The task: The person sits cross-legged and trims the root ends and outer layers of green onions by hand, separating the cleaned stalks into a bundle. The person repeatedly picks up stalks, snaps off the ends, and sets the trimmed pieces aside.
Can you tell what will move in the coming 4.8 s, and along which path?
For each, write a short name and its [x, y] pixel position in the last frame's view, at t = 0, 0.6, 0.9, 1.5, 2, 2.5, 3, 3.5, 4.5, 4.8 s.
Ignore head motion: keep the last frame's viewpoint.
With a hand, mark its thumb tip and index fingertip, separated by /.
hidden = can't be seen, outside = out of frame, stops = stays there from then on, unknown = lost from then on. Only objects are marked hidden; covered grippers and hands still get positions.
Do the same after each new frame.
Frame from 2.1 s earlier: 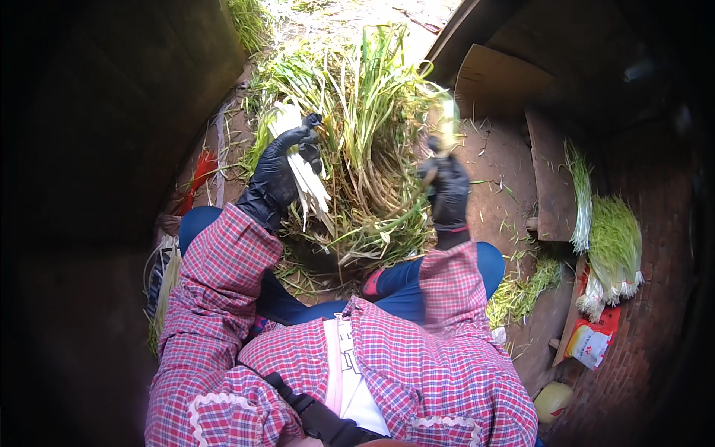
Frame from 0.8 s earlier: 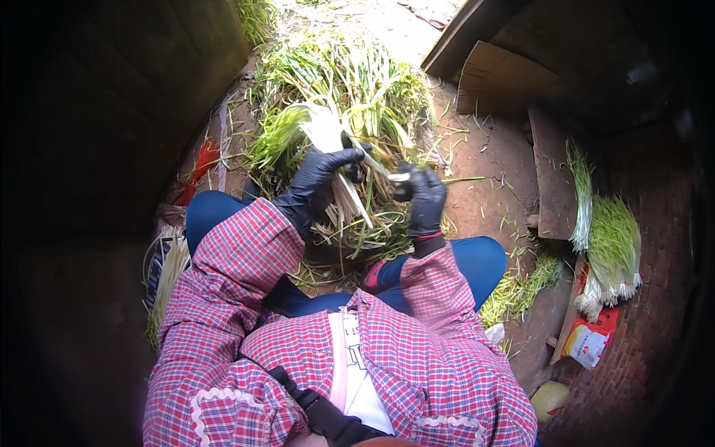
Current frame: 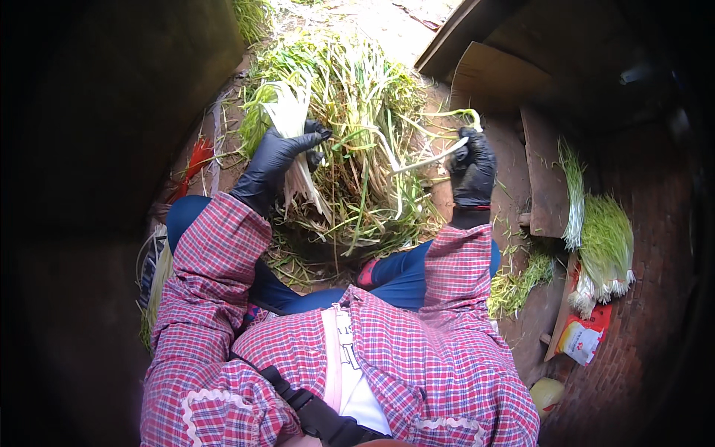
bundle of trimmed green onions: [290, 125] [313, 125] [276, 113] [303, 116] [274, 111] [296, 114] [323, 129] [279, 106] [282, 105] [287, 101]
green onion stalk: [447, 151] [339, 164] [319, 152] [332, 138] hidden hidden hidden hidden hidden hidden
green onion stalk: hidden hidden hidden hidden [416, 109] [393, 121] [357, 156] [338, 141] [332, 143] [326, 148]
left hand: [323, 138]/[318, 128] [331, 143]/[343, 144] [291, 110]/[302, 118] [325, 113]/[325, 106] [286, 95]/[297, 87] [318, 120]/[327, 113] [353, 155]/[350, 142] [311, 124]/[318, 109] [315, 127]/[319, 116] [314, 118]/[320, 114]
right hand: [466, 133]/[460, 130] [412, 108]/[403, 93] [385, 203]/[370, 188] [337, 167]/[335, 159] [416, 131]/[411, 131] [402, 164]/[400, 144] [356, 186]/[351, 179] [439, 176]/[447, 175] [395, 176]/[399, 181] [343, 180]/[337, 171]

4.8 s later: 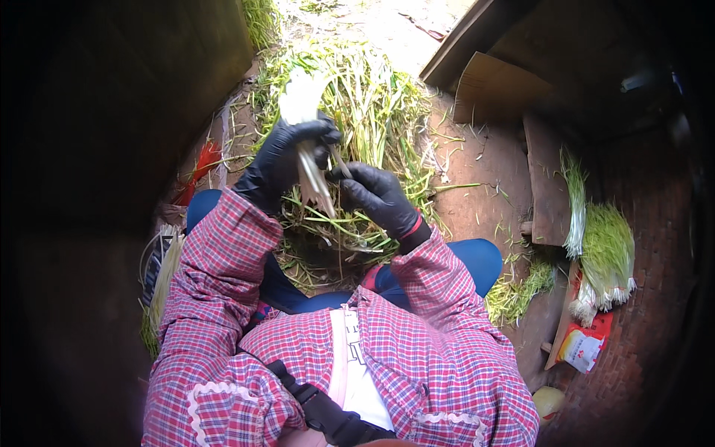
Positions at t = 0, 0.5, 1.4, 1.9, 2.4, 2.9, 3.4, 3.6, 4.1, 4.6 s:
bundle of trimmed green onions: [299, 110] [255, 97] [258, 104] [301, 110] [342, 138] [340, 137] [315, 124] [304, 116] [320, 131] [278, 120]
green onion stalk: [335, 154] [305, 139] hidden hidden hidden hidden hidden hidden hidden hidden
green onion stalk: hidden hidden [455, 168] [447, 132] [378, 156] [381, 157] [395, 158] [397, 159] [379, 156] [423, 162]
left hand: [325, 125]/[330, 122] [282, 102]/[288, 103] [275, 94]/[284, 85] [319, 114]/[326, 110] [369, 171]/[369, 159] [367, 167]/[363, 155] [340, 139]/[342, 129] [332, 131]/[327, 122] [347, 158]/[345, 143] [308, 137]/[305, 125]
right hand: [351, 185]/[345, 176] [434, 192]/[432, 180] [461, 160]/[465, 160] [440, 156]/[436, 148] [370, 184]/[376, 180] [371, 180]/[374, 179] [439, 166]/[441, 170] [454, 178]/[460, 173] [373, 156]/[369, 159] [434, 161]/[433, 146]

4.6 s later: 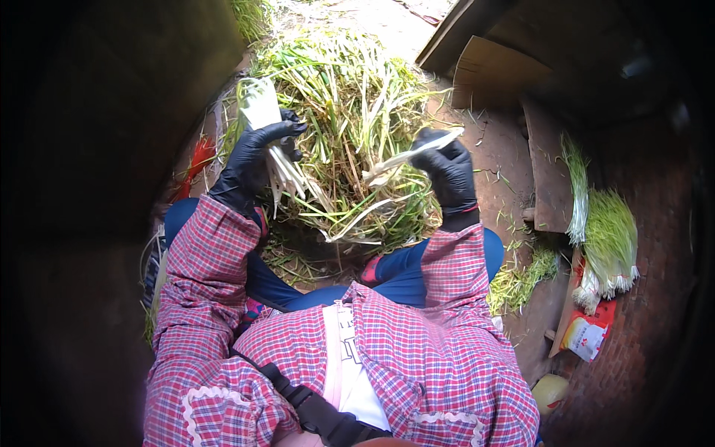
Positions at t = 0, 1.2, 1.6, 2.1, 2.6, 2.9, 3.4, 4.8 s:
bundle of trimmed green onions: [264, 112] [295, 121] [225, 98] [260, 104] [159, 113] [195, 99] [307, 120] [288, 113]
green onion stalk: [419, 150] [336, 160] [300, 133] [290, 128] hidden hidden hidden hidden
green onion stalk: hidden hidden hidden hidden [386, 112] [409, 105] [354, 148] [329, 151]
left hand: [295, 128]/[292, 116] [323, 143]/[327, 141] [235, 94]/[243, 96] [276, 106]/[285, 100] [129, 105]/[138, 85] [179, 87]/[192, 67] [334, 148]/[335, 131] [322, 137]/[317, 125]
right hand: [431, 148]/[429, 132] [435, 156]/[439, 149] [394, 187]/[385, 188] [316, 151]/[317, 135] [383, 140]/[383, 139] [400, 141]/[393, 125] [348, 180]/[353, 167] [357, 165]/[357, 170]

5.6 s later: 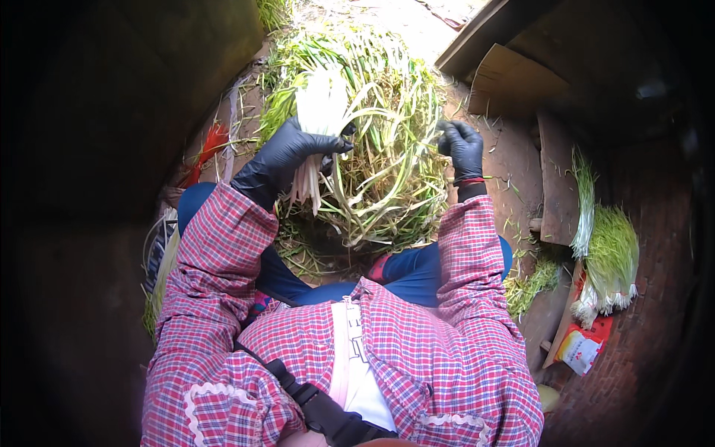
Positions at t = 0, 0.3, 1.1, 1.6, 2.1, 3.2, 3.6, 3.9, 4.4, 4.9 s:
bundle of trimmed green onions: [320, 114] [282, 93] [292, 96] [300, 94] [338, 102] [303, 95] [314, 102] [287, 91] [266, 82] [265, 86]
green onion stalk: [337, 162] [326, 137] [358, 119] hidden hidden hidden hidden hidden hidden hidden
green onion stalk: hidden hidden hidden [417, 141] [390, 140] [350, 135] [350, 131] [355, 130] hidden hidden
green onion stalk: hidden hidden hidden hidden hidden hidden hidden hidden [425, 162] [447, 121]
left hand: [345, 144]/[341, 127] [303, 95]/[317, 93] [322, 108]/[322, 96] [315, 104]/[328, 86] [363, 117]/[373, 110] [336, 108]/[335, 98] [346, 118]/[345, 104] [321, 104]/[327, 98] [291, 87]/[298, 87] [281, 79]/[293, 71]
right hand: [442, 121]/[436, 119] [362, 200]/[346, 184] [367, 167]/[361, 165] [406, 162]/[412, 161] [376, 183]/[381, 159] [382, 161]/[384, 162] [357, 146]/[359, 136] [414, 177]/[417, 172] [429, 185]/[430, 173] [439, 145]/[442, 137]

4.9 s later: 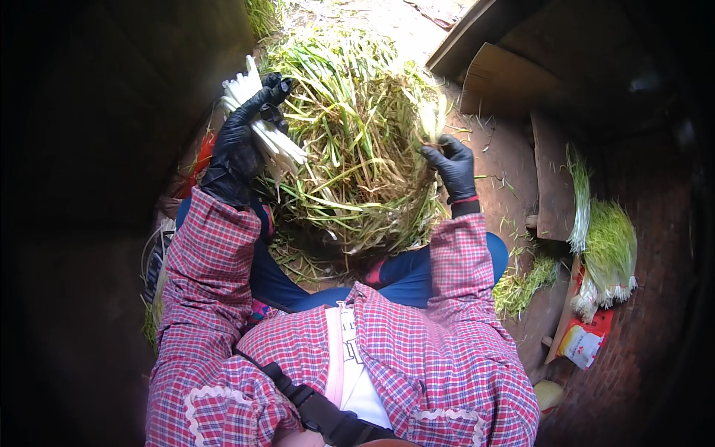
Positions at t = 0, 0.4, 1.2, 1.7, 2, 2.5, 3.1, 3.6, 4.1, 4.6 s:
bundle of trimmed green onions: [248, 103] [289, 109] [285, 116] [299, 120] [287, 118] [313, 136] [232, 104] [282, 118] [326, 138] [299, 122]
green onion stalk: [431, 125] [411, 135] [330, 140] [376, 179] [425, 106] [340, 149] hidden hidden hidden hidden
green onion stalk: hidden hidden hidden hidden hidden hidden [379, 149] [398, 145] [362, 159] [343, 148]
left hand: [263, 95]/[275, 86] [309, 111]/[320, 103] [316, 118]/[325, 119] [329, 141]/[328, 130] [317, 132]/[320, 120] [340, 152]/[347, 136] [219, 83]/[235, 72] [304, 113]/[316, 106] [352, 166]/[351, 153] [328, 135]/[327, 127]
right hand: [424, 149]/[427, 142] [385, 177]/[381, 164] [392, 191]/[399, 192] [414, 149]/[405, 147] [426, 116]/[414, 111] [347, 179]/[337, 175] [375, 180]/[386, 179] [396, 178]/[398, 172] [364, 178]/[361, 179] [411, 173]/[413, 163]

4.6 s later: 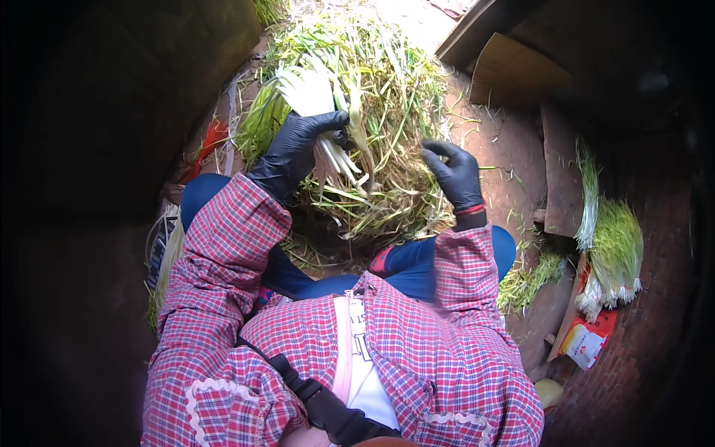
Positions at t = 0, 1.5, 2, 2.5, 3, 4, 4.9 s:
bundle of trimmed green onions: [312, 101] [253, 95] [242, 93] [155, 92] [267, 84] [313, 101] [335, 117]
green onion stalk: [357, 129] [310, 122] [286, 92] hidden hidden hidden hidden
handful of untrimmed green onions: hidden hidden hidden [402, 66] [380, 77] hidden hidden
green onion stalk: hidden hidden hidden hidden hidden [443, 154] [375, 155]
left hand: [342, 115]/[341, 107] [265, 79]/[278, 75] [239, 73]/[248, 63] [118, 102]/[121, 81] [260, 61]/[281, 43] [332, 104]/[345, 100] [371, 146]/[370, 140]
right hand: [426, 158]/[428, 149] [413, 188]/[414, 157] [362, 125]/[370, 122] [416, 104]/[423, 81] [393, 147]/[399, 146] [435, 192]/[422, 154] [413, 177]/[419, 185]

